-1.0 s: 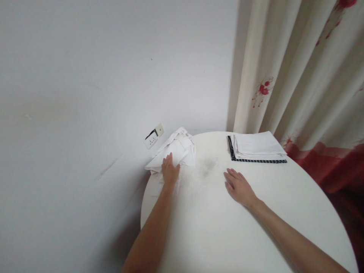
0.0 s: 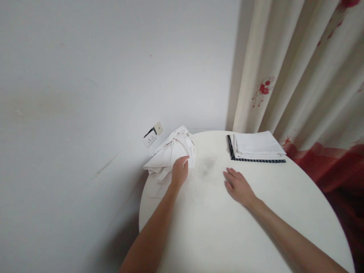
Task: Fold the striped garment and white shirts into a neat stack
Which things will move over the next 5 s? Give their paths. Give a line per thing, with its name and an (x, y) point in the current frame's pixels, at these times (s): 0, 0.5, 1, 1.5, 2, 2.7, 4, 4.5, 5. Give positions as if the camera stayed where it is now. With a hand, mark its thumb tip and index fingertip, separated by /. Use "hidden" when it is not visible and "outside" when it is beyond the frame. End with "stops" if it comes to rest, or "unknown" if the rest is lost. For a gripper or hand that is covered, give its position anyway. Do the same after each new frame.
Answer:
white collared shirt: (173, 151) (173, 151) (172, 152) (170, 153) (177, 160) (183, 164) (186, 173) (206, 182) (212, 183)
left hand: (186, 161)/(189, 157) (179, 160)/(182, 156) (172, 160)/(173, 154) (172, 158)/(171, 154) (171, 156)/(163, 148) (172, 157)/(175, 154) (221, 184)/(229, 185) (189, 163)/(195, 158) (197, 163)/(195, 156)
right hand: (227, 182)/(224, 173) (227, 182)/(224, 173) (189, 161)/(188, 159) (189, 156)/(187, 154) (204, 177)/(200, 173) (201, 205)/(195, 202) (215, 184)/(213, 172) (237, 170)/(232, 169) (249, 165)/(244, 163)

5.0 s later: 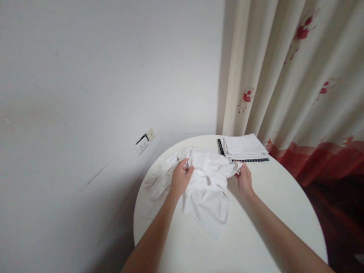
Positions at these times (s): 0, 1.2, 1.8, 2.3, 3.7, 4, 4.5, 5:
white collared shirt: (207, 184) hidden (246, 212) (244, 212) (225, 199) (226, 212) (221, 212) (224, 214)
left hand: (192, 167)/(189, 159) (195, 171)/(196, 166) (198, 173)/(199, 164) (219, 180)/(228, 180) (173, 159)/(171, 158) (161, 188)/(156, 185) (160, 159)/(162, 161) (151, 181)/(155, 176)

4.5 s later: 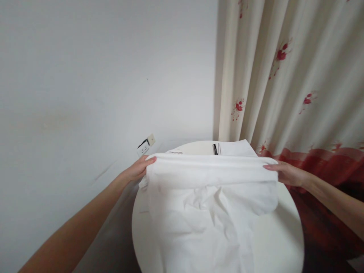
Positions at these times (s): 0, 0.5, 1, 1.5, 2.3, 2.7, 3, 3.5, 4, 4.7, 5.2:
white collared shirt: (208, 205) (210, 207) (202, 118) (207, 164) (208, 178) (208, 188) (209, 203) (209, 206) (208, 207) (207, 214) (208, 208)
left hand: (158, 159)/(160, 162) (149, 179)/(153, 175) (140, 100)/(137, 103) (150, 179)/(154, 179) (173, 207)/(172, 206) (175, 227)/(180, 219) (172, 249)/(177, 246) (173, 261)/(183, 264) outside/(202, 246) (142, 225)/(154, 218) (172, 164)/(172, 160)
right hand: (263, 168)/(254, 168) (269, 179)/(267, 176) (259, 87)/(257, 91) unknown

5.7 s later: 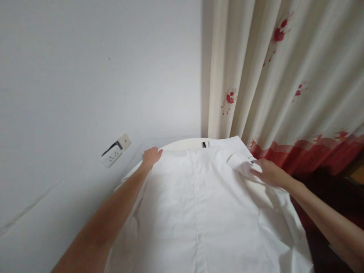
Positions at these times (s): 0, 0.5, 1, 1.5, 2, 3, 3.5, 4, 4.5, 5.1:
white collared shirt: (199, 212) (197, 209) (198, 209) (199, 210) (198, 209) (197, 201) (198, 206) (200, 219) stops
left hand: (161, 150)/(158, 150) (161, 145)/(161, 141) (161, 146)/(162, 145) (160, 146)/(160, 146) (155, 150)/(156, 145) (153, 144)/(154, 139) (179, 158)/(180, 151) (204, 200)/(203, 184) (187, 192)/(188, 181) (194, 211)/(197, 198)
right hand: (250, 168)/(250, 165) (217, 146)/(218, 148) (215, 158)/(217, 155) (216, 162)/(218, 167) (218, 155)/(213, 150) (227, 132)/(224, 130) (208, 150)/(207, 145) (205, 184)/(201, 173) (205, 190)/(202, 179) (199, 202)/(197, 188)

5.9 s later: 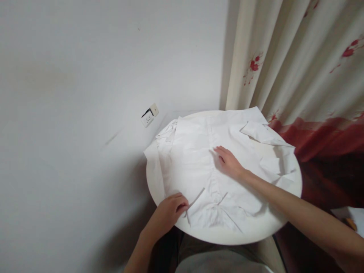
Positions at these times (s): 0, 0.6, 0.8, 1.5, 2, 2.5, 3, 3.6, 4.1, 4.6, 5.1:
white collared shirt: (212, 171) (214, 169) (214, 172) (214, 172) (214, 172) (214, 172) (215, 173) (213, 172) (219, 172) stops
left hand: (186, 206)/(186, 213) (185, 206)/(189, 205) (184, 199)/(186, 198) (214, 214)/(222, 199) (205, 223)/(212, 201) (163, 167)/(167, 160) (157, 146)/(156, 141) (139, 133)/(137, 125) (202, 162)/(207, 154) (181, 178)/(184, 168) (180, 180)/(184, 168)
right hand: (220, 157)/(214, 151) (250, 210)/(244, 188) (251, 212)/(247, 188) (223, 213)/(215, 193) (221, 215)/(216, 193) (221, 217)/(216, 195) (222, 212)/(215, 194) (222, 212)/(215, 195) (224, 212)/(215, 196) (206, 158)/(202, 154) (204, 138)/(202, 135)

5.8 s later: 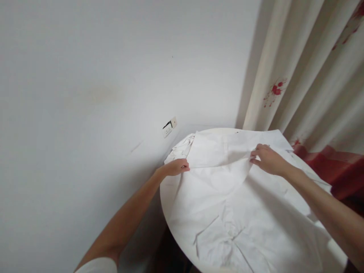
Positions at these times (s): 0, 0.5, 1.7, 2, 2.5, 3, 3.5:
left hand: (190, 169)/(186, 172) (191, 185)/(198, 180) (174, 224)/(177, 228) (174, 221)/(177, 224) (175, 212)/(176, 214) (188, 171)/(190, 171) (200, 189)/(205, 179)
right hand: (251, 160)/(251, 161) (245, 157)/(247, 159) (242, 159)/(245, 157) (257, 160)/(258, 159) (259, 151)/(253, 149) (262, 146)/(255, 145) (256, 141)/(253, 137)

